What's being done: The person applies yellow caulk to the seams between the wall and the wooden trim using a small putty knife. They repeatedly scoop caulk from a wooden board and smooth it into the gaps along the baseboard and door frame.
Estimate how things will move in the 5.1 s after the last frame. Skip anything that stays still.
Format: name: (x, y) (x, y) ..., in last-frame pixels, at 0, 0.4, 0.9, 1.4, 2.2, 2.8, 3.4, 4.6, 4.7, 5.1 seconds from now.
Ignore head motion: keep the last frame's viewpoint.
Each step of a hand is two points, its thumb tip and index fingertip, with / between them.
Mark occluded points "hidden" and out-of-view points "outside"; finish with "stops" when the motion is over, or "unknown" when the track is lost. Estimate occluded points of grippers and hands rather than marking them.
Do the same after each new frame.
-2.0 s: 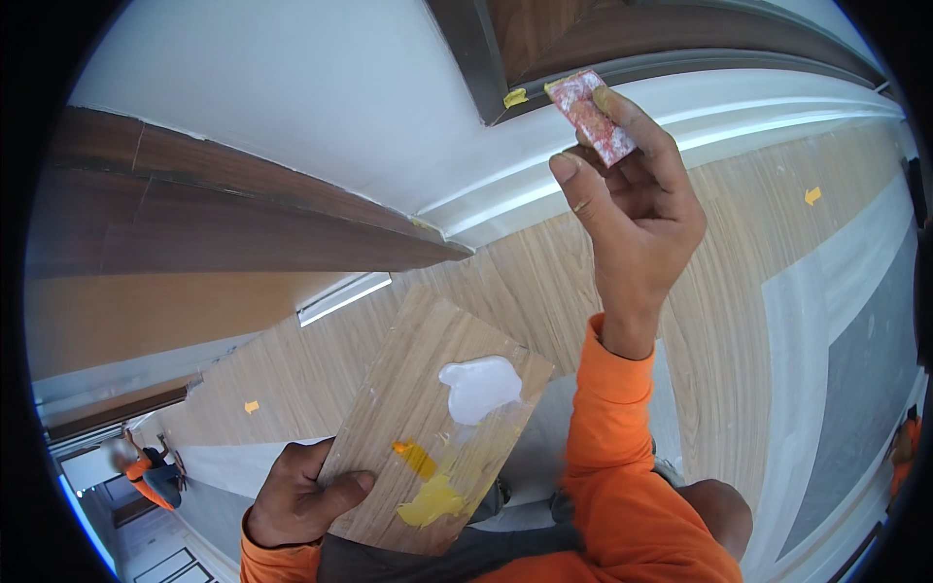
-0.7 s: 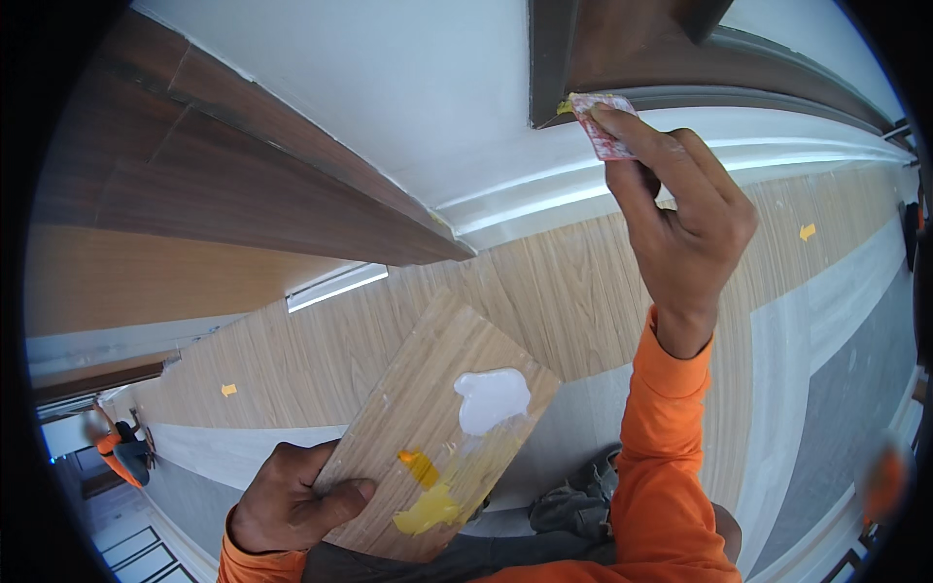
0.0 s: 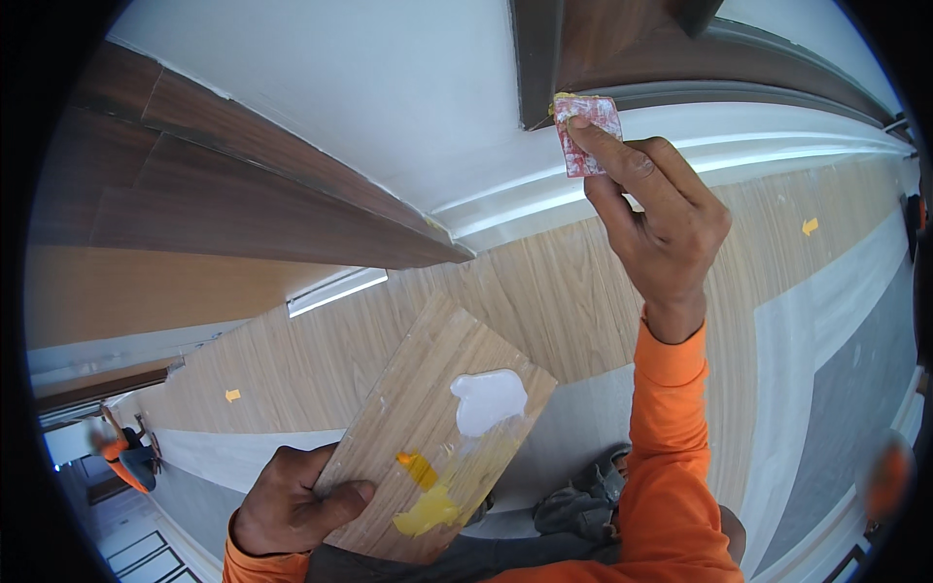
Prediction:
small red and white scraper card: (588, 134) (608, 122) (608, 118) (599, 125) (604, 125) (606, 121) (592, 134) (593, 111) (592, 112) (690, 186)
left hand: (369, 490)/(373, 451) (366, 489)/(370, 448) (367, 490)/(371, 453) (371, 490)/(372, 453) (369, 485)/(372, 445) (368, 487)/(372, 447) (367, 485)/(372, 444) (360, 489)/(362, 440) (360, 489)/(360, 439) (374, 464)/(377, 431)
right hand: (598, 171)/(585, 131) (624, 141)/(618, 104) (621, 129)/(611, 98) (611, 134)/(600, 105) (621, 135)/(608, 104) (628, 136)/(614, 106) (615, 148)/(600, 119) (604, 122)/(597, 103) (602, 121)/(594, 103) (699, 190)/(687, 167)

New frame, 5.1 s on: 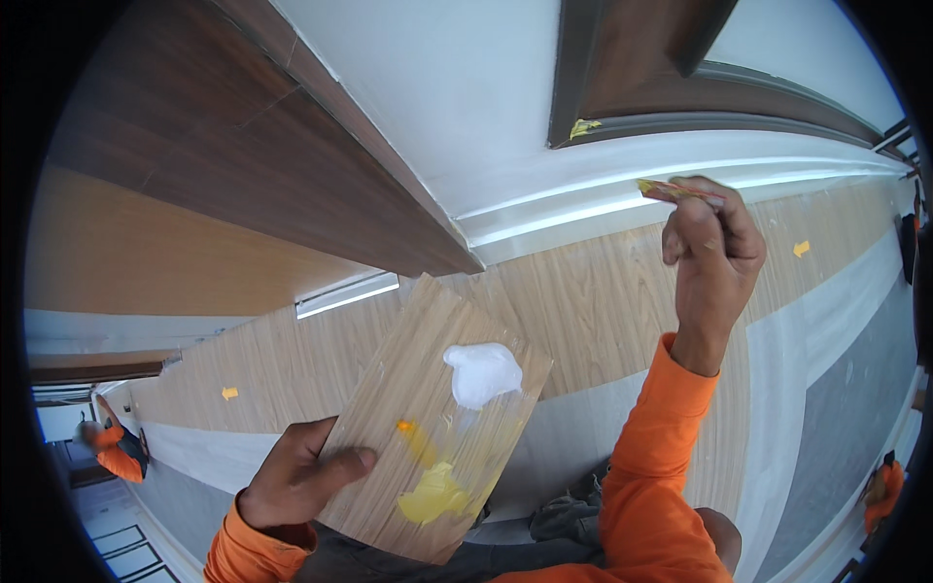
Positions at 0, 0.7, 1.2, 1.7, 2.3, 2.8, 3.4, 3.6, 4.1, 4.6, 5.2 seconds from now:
wooden mixing board with putty: (433, 420) (447, 366) (429, 369) (402, 423) (463, 436) (465, 443) (469, 436) (466, 438) (466, 436) (470, 441) (474, 443)
small red and white scraper card: (678, 194) (637, 355) (675, 309) (616, 123) (618, 133) (604, 139) (592, 122) (592, 134) (594, 142) (606, 144) (616, 147)
left hand: (371, 458)/(374, 429) (354, 381)/(412, 357) (335, 388)/(392, 359) (354, 486)/(350, 450) (422, 486)/(427, 463) (419, 492)/(422, 467) (423, 483)/(437, 469) (422, 486)/(436, 482) (420, 489)/(434, 476) (426, 490)/(440, 498) (430, 496)/(441, 511)
right hand: (686, 197)/(676, 177) (610, 370)/(644, 355) (657, 323)/(679, 315) (625, 132)/(627, 111) (628, 147)/(630, 118) (634, 157)/(615, 121) (607, 137)/(601, 105) (611, 149)/(604, 114) (619, 163)/(603, 125) (633, 166)/(614, 126) (641, 167)/(621, 130)

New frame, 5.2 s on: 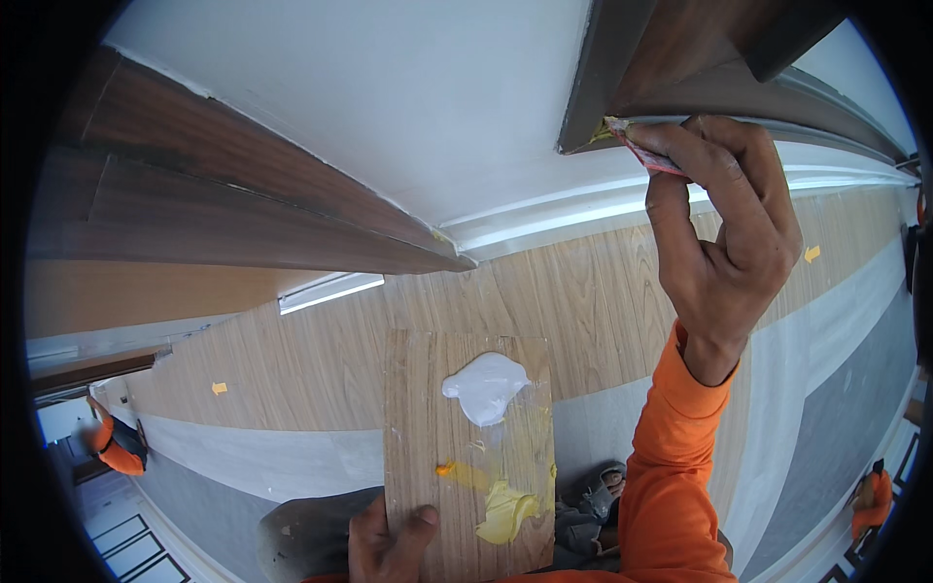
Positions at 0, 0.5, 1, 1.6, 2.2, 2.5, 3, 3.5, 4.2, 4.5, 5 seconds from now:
wooden mixing board with putty: (469, 453) (470, 452) (471, 451) (471, 452) (469, 452) (467, 451) (459, 447) (445, 442) (433, 439) stops
small red and white scraper card: (646, 150) (627, 169) (645, 154) (642, 156) (641, 165) (621, 179) (625, 168) (598, 118) (600, 125) (552, 96) (539, 76)
left hand: (424, 509)/(435, 520) (425, 507)/(434, 522) (423, 504)/(438, 514) (425, 508)/(437, 512) (423, 506)/(437, 502) (422, 504)/(434, 493) (413, 499)/(422, 475) (402, 495)/(409, 463) (386, 495)/(393, 462) (378, 494)/(385, 456) (368, 499)/(382, 459)
right hand: (671, 174)/(655, 132) (660, 193)/(640, 152) (673, 182)/(653, 141) (673, 185)/(649, 143) (667, 194)/(654, 154) (645, 197)/(631, 165) (638, 195)/(631, 163) (624, 143)/(615, 103) (622, 149)/(618, 110) (580, 120)/(573, 86) (582, 102)/(568, 74)

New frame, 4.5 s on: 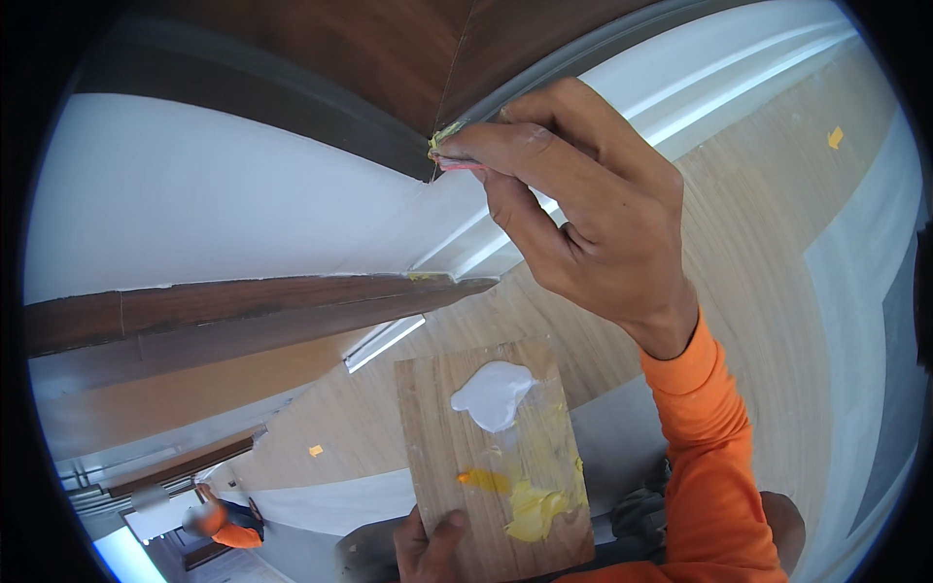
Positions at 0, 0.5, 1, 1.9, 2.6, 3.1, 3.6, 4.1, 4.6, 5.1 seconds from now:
wooden mixing board with putty: (493, 458) (493, 455) (509, 460) (514, 460) (516, 452) (546, 429) (459, 522) (363, 410) (378, 292) (460, 273)
small red and white scraper card: (458, 160) (435, 153) (624, 199) (618, 461) (636, 498) (714, 371) (656, 279) (471, 165) (474, 91) (496, 86)
left hand: (456, 515)/(460, 482) (446, 520)/(456, 485) (471, 514)/(476, 483) (474, 521)/(480, 480) (475, 507)/(481, 468) (522, 474)/(530, 440) (445, 559)/(445, 520) (336, 472)/(325, 456) (343, 323)/(332, 336) (451, 312)/(446, 308)
right hand: (499, 162)/(462, 148) (488, 149)/(452, 141) (636, 213)/(617, 180) (654, 451)/(617, 461) (660, 474)/(637, 491) (742, 389)/(712, 354) (704, 286)/(650, 261) (475, 168)/(462, 141) (477, 95)/(481, 83) (498, 88)/(502, 79)

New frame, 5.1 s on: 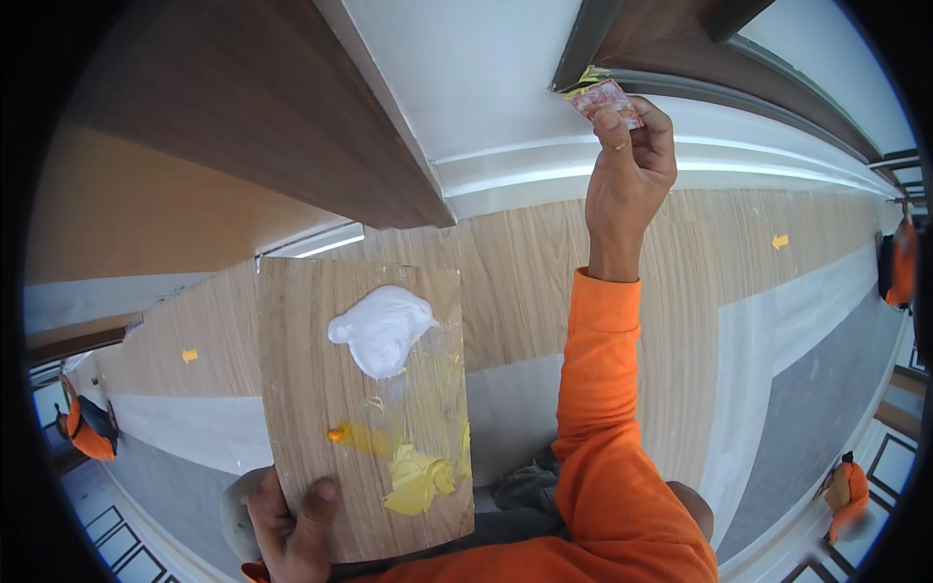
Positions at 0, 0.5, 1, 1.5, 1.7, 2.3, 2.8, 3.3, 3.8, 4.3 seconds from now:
wooden mixing board with putty: (367, 404) (380, 346) (429, 236) (378, 224) (337, 253) (99, 444) (122, 433) (168, 410) (182, 413) (200, 408)
small red and white scraper card: (605, 105) (577, 90) (618, 46) (589, 34) (554, 28) (90, 476) (118, 458) (360, 233) (520, 220) (545, 174)
left hand: (323, 479)/(326, 449) (337, 415)/(345, 402) (380, 290)/(384, 288) (324, 269)/(334, 259) (273, 306)/(288, 289) (86, 456)/(102, 442) (98, 452)/(112, 426) (113, 442)/(139, 412) (126, 453)/(150, 415) (146, 463)/(167, 417)
right hand: (608, 112)/(621, 99) (573, 95)/(594, 88) (616, 46)/(634, 48) (584, 31)/(604, 35) (554, 26)/(576, 27) (92, 481)/(89, 476) (114, 467)/(120, 448) (343, 240)/(376, 226) (482, 216)/(533, 211) (520, 182)/(572, 179)

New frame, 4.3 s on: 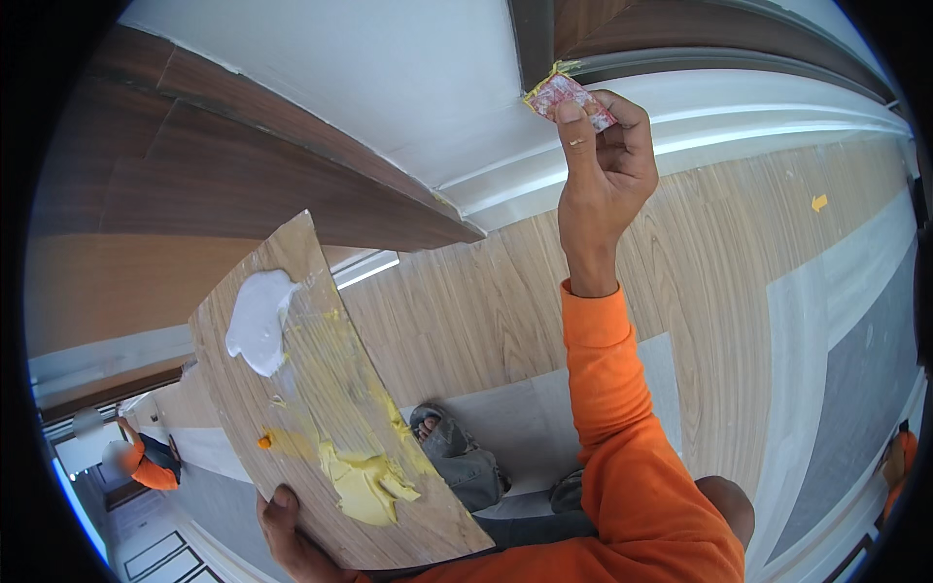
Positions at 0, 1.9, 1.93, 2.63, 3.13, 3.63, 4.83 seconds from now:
wooden mixing board with putty: (324, 405) (495, 431) (493, 429) (473, 416) (440, 420) (311, 386) (297, 385)
small red and white scraper card: (569, 102) (761, 125) (764, 127) (736, 114) (727, 110) (445, 193) (407, 180)
left hand: (287, 495)/(286, 440) (504, 553)/(446, 471) (502, 551)/(446, 469) (478, 534)/(434, 458) (430, 527)/(395, 456) (267, 447)/(274, 423) (263, 443)/(270, 423)
right hand: (561, 108)/(580, 102) (756, 123)/(759, 114) (755, 123)/(758, 114) (740, 117)/(745, 107) (716, 108)/(723, 100) (445, 190)/(441, 185) (401, 183)/(404, 173)

